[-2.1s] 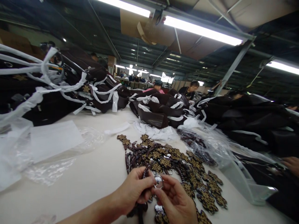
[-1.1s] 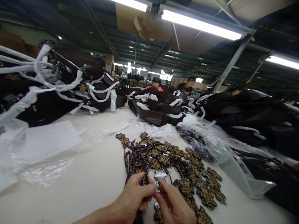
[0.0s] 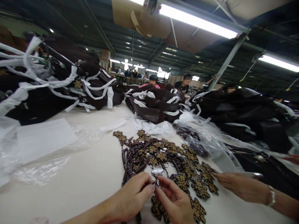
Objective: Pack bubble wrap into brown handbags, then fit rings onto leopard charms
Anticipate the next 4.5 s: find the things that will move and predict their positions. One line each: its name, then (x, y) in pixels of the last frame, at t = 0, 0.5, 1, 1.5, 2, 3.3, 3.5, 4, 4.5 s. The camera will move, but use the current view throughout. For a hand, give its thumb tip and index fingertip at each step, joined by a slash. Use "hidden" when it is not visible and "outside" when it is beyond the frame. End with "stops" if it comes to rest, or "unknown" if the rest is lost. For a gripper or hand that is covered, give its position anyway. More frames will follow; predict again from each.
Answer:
brown braided strap: (139, 208) (138, 207) (143, 200) (146, 193) (150, 187) hidden hidden hidden hidden
left hand: (152, 187)/(151, 192) (152, 178)/(148, 189) (151, 180)/(151, 186) (151, 184)/(153, 190) (153, 188)/(160, 190) (151, 187)/(155, 197) (153, 187)/(159, 195) (151, 186)/(154, 192) (149, 179)/(148, 186)
right hand: (156, 187)/(156, 178) (151, 185)/(152, 177) (154, 184)/(152, 178) (156, 188)/(154, 182) (162, 186)/(158, 179) (158, 190)/(148, 183) (159, 189)/(149, 183) (162, 187)/(154, 177) (159, 186)/(152, 175)

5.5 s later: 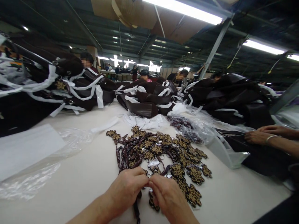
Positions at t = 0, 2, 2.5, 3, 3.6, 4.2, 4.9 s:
silver metal ring: (149, 178) hidden hidden (163, 190) (165, 191) (161, 186) (163, 188)
brown braided strap: (137, 205) hidden (161, 211) (157, 204) (161, 204) (158, 205) (150, 202)
leopard flower charm: hidden hidden (155, 171) (149, 173) (149, 174) (151, 177) (149, 174)
left hand: (143, 181)/(147, 192) (161, 194)/(163, 195) (160, 174)/(154, 165) (150, 181)/(158, 170) (159, 184)/(161, 180) (160, 188)/(161, 184) (161, 184)/(159, 178)

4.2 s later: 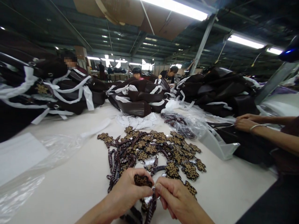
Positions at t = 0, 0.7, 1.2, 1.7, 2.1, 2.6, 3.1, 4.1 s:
silver metal ring: (155, 189) (157, 190) (157, 190) (157, 190) (157, 190) (161, 182) (162, 182) (251, 141)
brown braided strap: (151, 210) (144, 207) (145, 207) (145, 206) (146, 206) (148, 201) (154, 205) (249, 167)
leopard flower charm: (143, 181) (141, 178) (140, 177) (142, 177) (143, 179) (144, 179) (142, 177) (242, 155)
left hand: (152, 192)/(154, 187) (153, 188)/(152, 181) (152, 182)/(151, 184) (151, 183)/(152, 179) (149, 184)/(154, 184) (152, 186)/(157, 184) (155, 183)/(152, 178) (210, 163)/(210, 158)
right hand: (154, 184)/(158, 202) (155, 198)/(154, 182) unknown

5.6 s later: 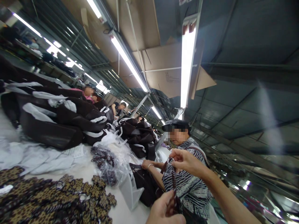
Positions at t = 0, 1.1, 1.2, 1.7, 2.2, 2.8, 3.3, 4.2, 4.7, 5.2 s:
silver metal ring: (171, 160) (146, 183) (144, 177) (141, 179) hidden hidden hidden hidden outside outside
brown braided strap: (174, 184) (128, 208) (131, 191) (122, 186) (112, 215) stops
leopard flower charm: (165, 169) (138, 194) (139, 185) (133, 179) (123, 222) stops
left hand: outside/(187, 191) outside outside/(128, 209) (107, 202)/(107, 191) outside unknown
right hand: (172, 164)/(171, 161) (143, 184)/(146, 181) (142, 177)/(146, 175) (138, 182)/(141, 186) (128, 189)/(125, 196) outside (4, 208)/outside outside unknown

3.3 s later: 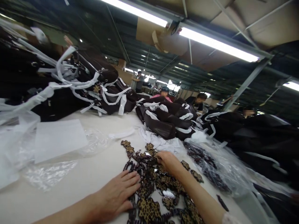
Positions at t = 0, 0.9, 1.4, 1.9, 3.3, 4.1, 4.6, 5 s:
brown braided strap: hidden (194, 217) outside outside outside outside outside outside
silver metal ring: hidden hidden hidden hidden hidden (160, 207) (163, 215) (165, 220)
left hand: (134, 209)/(145, 188) outside outside outside (155, 190)/(148, 209) (166, 210)/(154, 206) (168, 214)/(157, 213) (165, 221)/(165, 223)
right hand: (158, 160)/(156, 159) (205, 196)/(199, 189) outside unknown

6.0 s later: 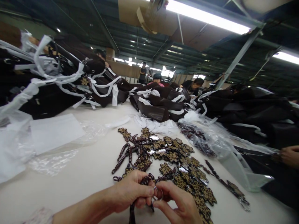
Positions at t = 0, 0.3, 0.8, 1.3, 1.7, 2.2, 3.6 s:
brown braided strap: (135, 199) (137, 193) (136, 193) (137, 194) (138, 194) (140, 193) (152, 185)
silver metal ring: (157, 194) (158, 186) (157, 183) (157, 186) (158, 187) (159, 188) (160, 196)
left hand: (157, 195)/(152, 192) (158, 185)/(152, 184) (158, 180)/(153, 183) (158, 182)/(154, 184) (160, 182)/(152, 186) (160, 184)/(152, 188) (159, 174)/(154, 186)
right hand: (154, 201)/(153, 194) (156, 191)/(158, 177) (160, 187)/(157, 179) (160, 188)/(157, 191) (156, 197)/(157, 183) (157, 196)/(159, 187) (156, 204)/(157, 198)

